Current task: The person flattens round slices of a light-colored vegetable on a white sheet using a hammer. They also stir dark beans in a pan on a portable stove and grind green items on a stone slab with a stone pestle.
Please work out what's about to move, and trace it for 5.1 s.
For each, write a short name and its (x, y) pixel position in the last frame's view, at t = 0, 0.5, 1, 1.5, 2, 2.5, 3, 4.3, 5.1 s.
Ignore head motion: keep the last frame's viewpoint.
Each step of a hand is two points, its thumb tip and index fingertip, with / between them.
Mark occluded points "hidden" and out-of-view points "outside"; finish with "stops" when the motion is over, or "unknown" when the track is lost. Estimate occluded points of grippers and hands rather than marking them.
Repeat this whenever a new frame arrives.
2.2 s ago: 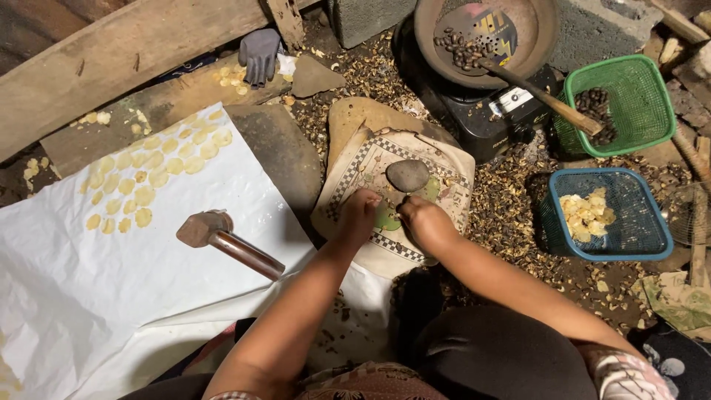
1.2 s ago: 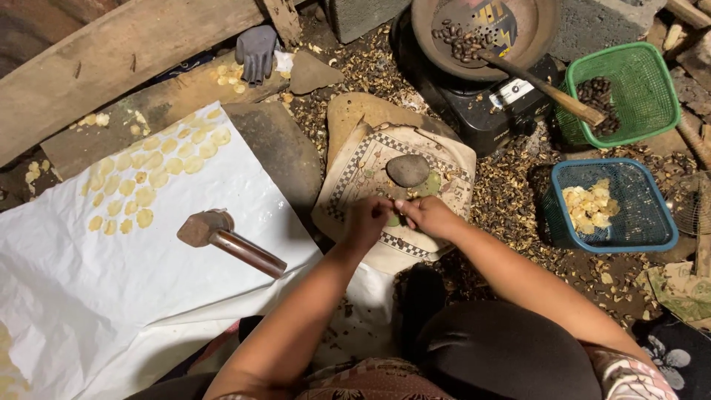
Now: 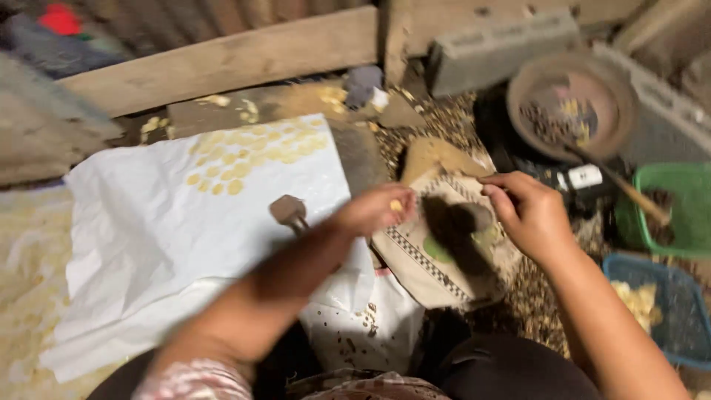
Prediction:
hammer with metal handle: (294, 219) (303, 227) (343, 208) (338, 143) (325, 149) (315, 148) (303, 162) (276, 167) (262, 144)
small pale yellow kernels: (396, 206) (195, 200) hidden hidden hidden hidden hidden hidden hidden
left hand: (411, 190)/(416, 194) (194, 182)/(195, 169) (301, 169)/(303, 162) (300, 162)/(303, 162) (280, 174)/(281, 171) (296, 173)/(295, 169) (275, 180)/(268, 169) (248, 189)/(239, 169) (245, 195)/(245, 185)
right hand: (489, 193)/(482, 184) (286, 232)/(301, 219) (321, 215)/(344, 218) (318, 158)/(332, 160) (312, 156)/(335, 157) (306, 160)/(327, 159) (300, 175)/(319, 172) (279, 183)/(299, 178) (273, 158)/(294, 153)

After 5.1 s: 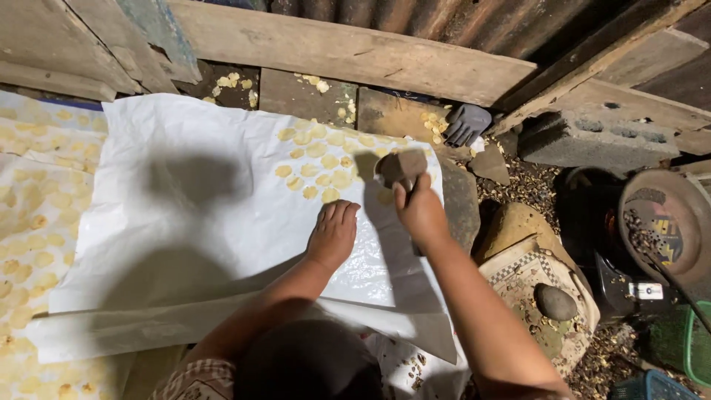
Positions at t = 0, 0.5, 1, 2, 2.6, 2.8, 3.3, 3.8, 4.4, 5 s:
hammer with metal handle: (404, 173) (397, 198) (402, 178) (433, 257) (486, 290) stops
perforated spatula with wooden handle: (664, 272) (664, 272) (664, 272) (664, 272) (664, 272) (664, 272) (664, 272) (691, 289) outside outside
left hand: (354, 216)/(359, 206) (356, 216)/(359, 208) (356, 215)/(360, 207) (364, 262)/(366, 217) (477, 297)/(523, 280) (497, 318)/(526, 302) (496, 321)/(493, 312) (520, 333)/(522, 330) (530, 361)/(542, 342) (523, 370)/(542, 353)
right hand: (397, 186)/(417, 187) (390, 210)/(407, 211) (399, 189)/(415, 186) (419, 270)/(433, 264) (508, 333)/(513, 306) (571, 364)/(570, 364) outside outside/(703, 325) outside outside

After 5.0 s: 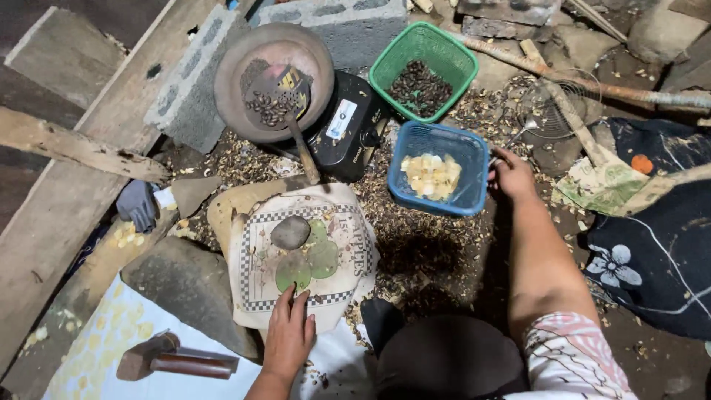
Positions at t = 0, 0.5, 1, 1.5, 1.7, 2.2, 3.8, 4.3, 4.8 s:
perforated spatula with wooden handle: (293, 127) (293, 127) (293, 127) (297, 130) (298, 113) (282, 93) (446, 95) (466, 96) (518, 29)
wire skimmer strainer: (558, 106) (621, 80) (262, 48) (155, 121) (180, 115) (253, 106) (262, 106) stops
green plastic basket: (423, 73) (423, 73) (423, 73) (423, 73) (423, 73) (423, 73) (423, 73) (429, 86) (428, 76)
left hand: (312, 319)/(305, 293) (314, 318)/(305, 291) (315, 252)/(319, 236) (187, 256)/(207, 249) (198, 232)/(219, 229) (234, 200)/(259, 199) (231, 275)/(225, 258) unknown
right hand: (495, 165)/(492, 153) (542, 172)/(563, 158) (295, 204)/(286, 163) (316, 145)/(314, 147) (320, 139)/(319, 137) (310, 148)/(311, 123) (458, 146)/(465, 140) (479, 108)/(490, 104) (481, 111)/(485, 114)

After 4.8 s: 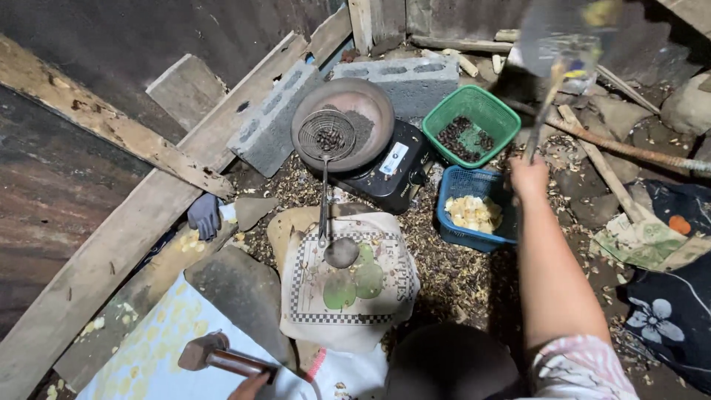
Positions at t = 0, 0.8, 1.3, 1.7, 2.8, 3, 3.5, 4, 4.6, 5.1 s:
perforated spatula with wooden handle: (551, 94) (586, 40) (350, 37) (321, 62) (424, 47) (522, 70) (647, 122) (655, 138) (410, 104) (379, 112)
wire skimmer strainer: (327, 136) (325, 140) (322, 154) (319, 160) (320, 150) (312, 143) (324, 141) (325, 135) (308, 127) (306, 112)
green plastic basket: (470, 127) (504, 97) (346, 65) (341, 76) (392, 66) (462, 61) (554, 144) (584, 115) (548, 140) (548, 140)
left hand: (277, 391)/(273, 362) (313, 220)/(323, 217) (297, 250)/(306, 250) (284, 271)/(298, 260) (284, 255)/(295, 254) (279, 246)/(290, 244) (296, 233)/(309, 227) (297, 232)/(310, 225) (285, 222)/(299, 217) (268, 213)/(285, 208)
right hand: (516, 159)/(519, 162) (526, 119)/(531, 115) (383, 73)/(385, 60) (365, 86)/(364, 74) (421, 75)/(419, 58) (487, 92)/(497, 87) (560, 170)/(574, 170) (583, 158)/(593, 158) (440, 148)/(433, 129) (416, 143)/(407, 132)

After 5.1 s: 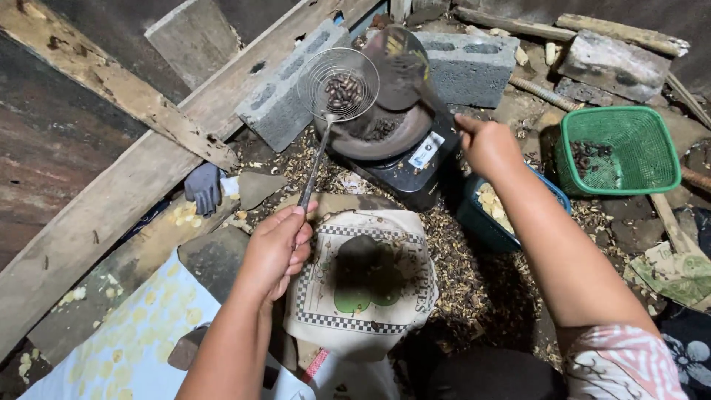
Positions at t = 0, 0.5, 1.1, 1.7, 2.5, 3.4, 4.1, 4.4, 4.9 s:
round gray stone pestle: (358, 254) (358, 254) (358, 254) (363, 261) (370, 270) (379, 318) stops
perforated spatula with wooden handle: (427, 96) (407, 108) (421, 103) stops
wire skimmer strainer: (340, 84) (334, 85) (337, 94) (364, 111) stops
left hand: (297, 210)/(314, 204) (290, 212)/(309, 204) (295, 217)/(313, 210) (373, 215)/(361, 206) (371, 291)/(359, 251) (342, 297)/(331, 270) (350, 329)/(336, 299) (355, 339)/(348, 306) (351, 351)/(331, 316)
right hand: (465, 138)/(455, 124) (442, 150)/(434, 134) (446, 145)/(439, 128) (366, 217)/(364, 212) (426, 242)/(425, 240) (438, 230)/(426, 236) outside outside (452, 234)/(455, 228)

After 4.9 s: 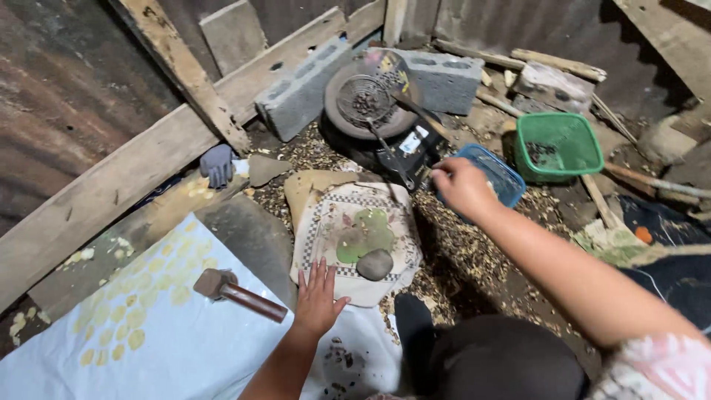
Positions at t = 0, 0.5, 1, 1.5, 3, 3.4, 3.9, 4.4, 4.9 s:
round gray stone pestle: (374, 264) (374, 264) (374, 264) (374, 264) (385, 240) (390, 243) (388, 241) (397, 243) (397, 243)
left hand: (348, 299)/(332, 267) (345, 274)/(338, 249) (349, 277)/(341, 249) (349, 283)/(341, 255) (352, 283)/(346, 254) (334, 277)/(328, 262) (365, 268)/(367, 267) (359, 242)/(363, 242) (322, 223)/(322, 217)
right hand: (437, 176)/(439, 176) (417, 156)/(417, 155) (433, 152)/(433, 149) (445, 152)/(443, 151) (391, 246)/(384, 230) (396, 252)/(389, 229) (388, 240)/(389, 231) (444, 150)/(451, 149) (366, 108)/(379, 95)

